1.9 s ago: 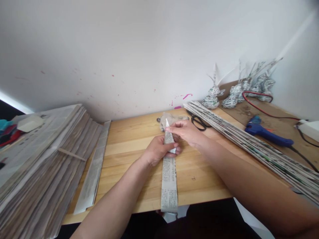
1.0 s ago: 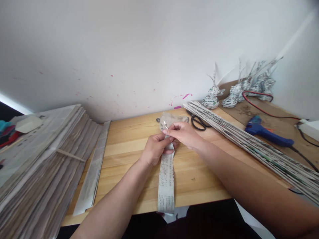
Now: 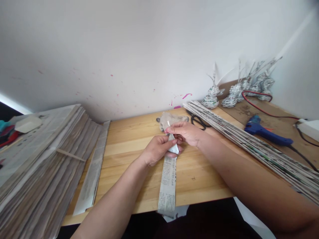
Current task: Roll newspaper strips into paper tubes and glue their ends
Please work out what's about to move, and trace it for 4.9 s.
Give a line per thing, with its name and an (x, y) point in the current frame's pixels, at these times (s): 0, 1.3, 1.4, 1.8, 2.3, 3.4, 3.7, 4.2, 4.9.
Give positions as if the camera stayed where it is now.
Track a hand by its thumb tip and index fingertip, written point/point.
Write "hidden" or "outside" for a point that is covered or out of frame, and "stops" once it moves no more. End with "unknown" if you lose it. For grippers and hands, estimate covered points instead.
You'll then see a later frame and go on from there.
newspaper strip rolled into a tube: (169, 169) (170, 168) (170, 168) (170, 168) (169, 168) (168, 166) (168, 165) (169, 162) (169, 162)
left hand: (179, 140)/(181, 144) (182, 146)/(184, 148) stops
right hand: (166, 130)/(166, 133) (169, 124)/(173, 128) (169, 123)/(171, 129) (169, 124)/(169, 130) (169, 128)/(166, 132) (168, 131)/(169, 134) (169, 128)/(167, 133) (169, 128)/(171, 132) (169, 127)/(170, 131)

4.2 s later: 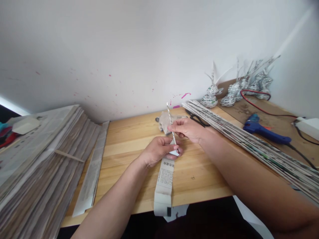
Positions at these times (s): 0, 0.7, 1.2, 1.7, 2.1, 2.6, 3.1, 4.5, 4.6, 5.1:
newspaper strip rolled into a tube: (168, 161) (168, 161) (168, 161) (161, 149) (163, 149) (163, 149) (164, 149) (176, 157) (178, 159) (177, 185)
left hand: (180, 147)/(182, 147) (181, 148)/(182, 144) (180, 147)/(182, 146) (164, 128)/(165, 128) (161, 128)/(162, 128) (159, 126)/(160, 126) (157, 126)/(159, 126) (183, 146)/(187, 148) (185, 148)/(188, 151) (183, 179)/(187, 181)
right hand: (168, 127)/(170, 131) (167, 126)/(169, 131) (169, 123)/(166, 128) (163, 137)/(162, 131) (163, 136)/(167, 136) (164, 134)/(168, 133) (161, 134)/(165, 135) (169, 122)/(168, 128) (169, 123)/(169, 129) (161, 146)/(158, 151)

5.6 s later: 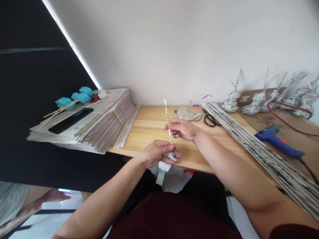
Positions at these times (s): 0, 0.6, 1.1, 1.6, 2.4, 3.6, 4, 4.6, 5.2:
newspaper strip rolled into a tube: (171, 146) (170, 142) (170, 142) (170, 142) (170, 140) (170, 137) (167, 135) (166, 132) (169, 134)
left hand: (175, 146)/(179, 150) (175, 147)/(178, 152) (175, 149)/(179, 153) stops
right hand: (167, 124)/(166, 129) (166, 126)/(165, 132) (165, 127)/(167, 131) (165, 127)/(168, 131) (165, 128)/(168, 131) (164, 128)/(170, 130) (165, 131)/(165, 135) (167, 122)/(170, 126) (183, 116)/(187, 121)

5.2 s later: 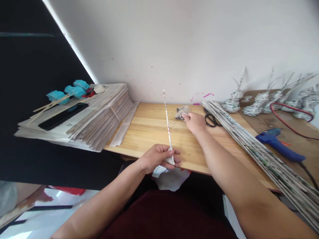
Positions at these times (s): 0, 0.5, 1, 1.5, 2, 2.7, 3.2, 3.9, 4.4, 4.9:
newspaper strip rolled into a tube: (169, 134) (165, 132) (164, 132) (165, 132) (165, 127) (165, 128) (166, 128) (165, 125) stops
crumpled beige cloth: (183, 112) (181, 114) (182, 117) (194, 110) stops
left hand: (176, 151)/(179, 154) (172, 147)/(176, 150) (171, 146)/(174, 148) (172, 146)/(175, 148) (174, 146)/(176, 148) (175, 149)/(178, 152) stops
right hand: (183, 115)/(186, 120) (176, 116)/(178, 121) (172, 125)/(172, 123) (165, 126)/(160, 134) (162, 129)/(163, 133) (165, 129)/(162, 133) (164, 127)/(165, 133) (164, 129)/(163, 134) (164, 131)/(164, 134) (164, 129)/(166, 133)

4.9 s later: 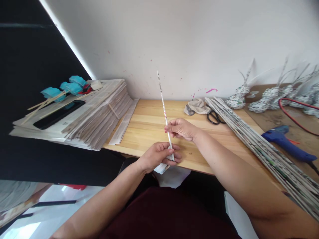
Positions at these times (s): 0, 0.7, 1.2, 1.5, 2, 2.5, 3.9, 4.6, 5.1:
newspaper strip rolled into a tube: (166, 122) (163, 121) (165, 117) (163, 117) (164, 117) (163, 116) (163, 117) (164, 117) (166, 117)

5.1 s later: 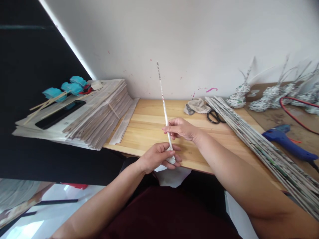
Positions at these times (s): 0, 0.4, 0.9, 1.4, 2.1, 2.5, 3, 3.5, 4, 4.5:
newspaper strip rolled into a tube: (166, 116) (163, 114) (162, 118) (162, 115) (163, 112) (162, 111) (164, 113) (172, 112) (169, 114) (167, 114)
crumpled beige cloth: (197, 106) (197, 106) (197, 106) (197, 106) (197, 106) (197, 106) (197, 106) (197, 106) (197, 106) (188, 109)
right hand: (162, 129)/(167, 132) (165, 131)/(163, 136) (166, 136)/(163, 140) (165, 136)/(163, 139) (162, 133)/(166, 135) (164, 134)/(165, 137) (163, 127)/(163, 133) (168, 117)/(167, 123) (176, 109)/(174, 117) (188, 113)/(188, 113)

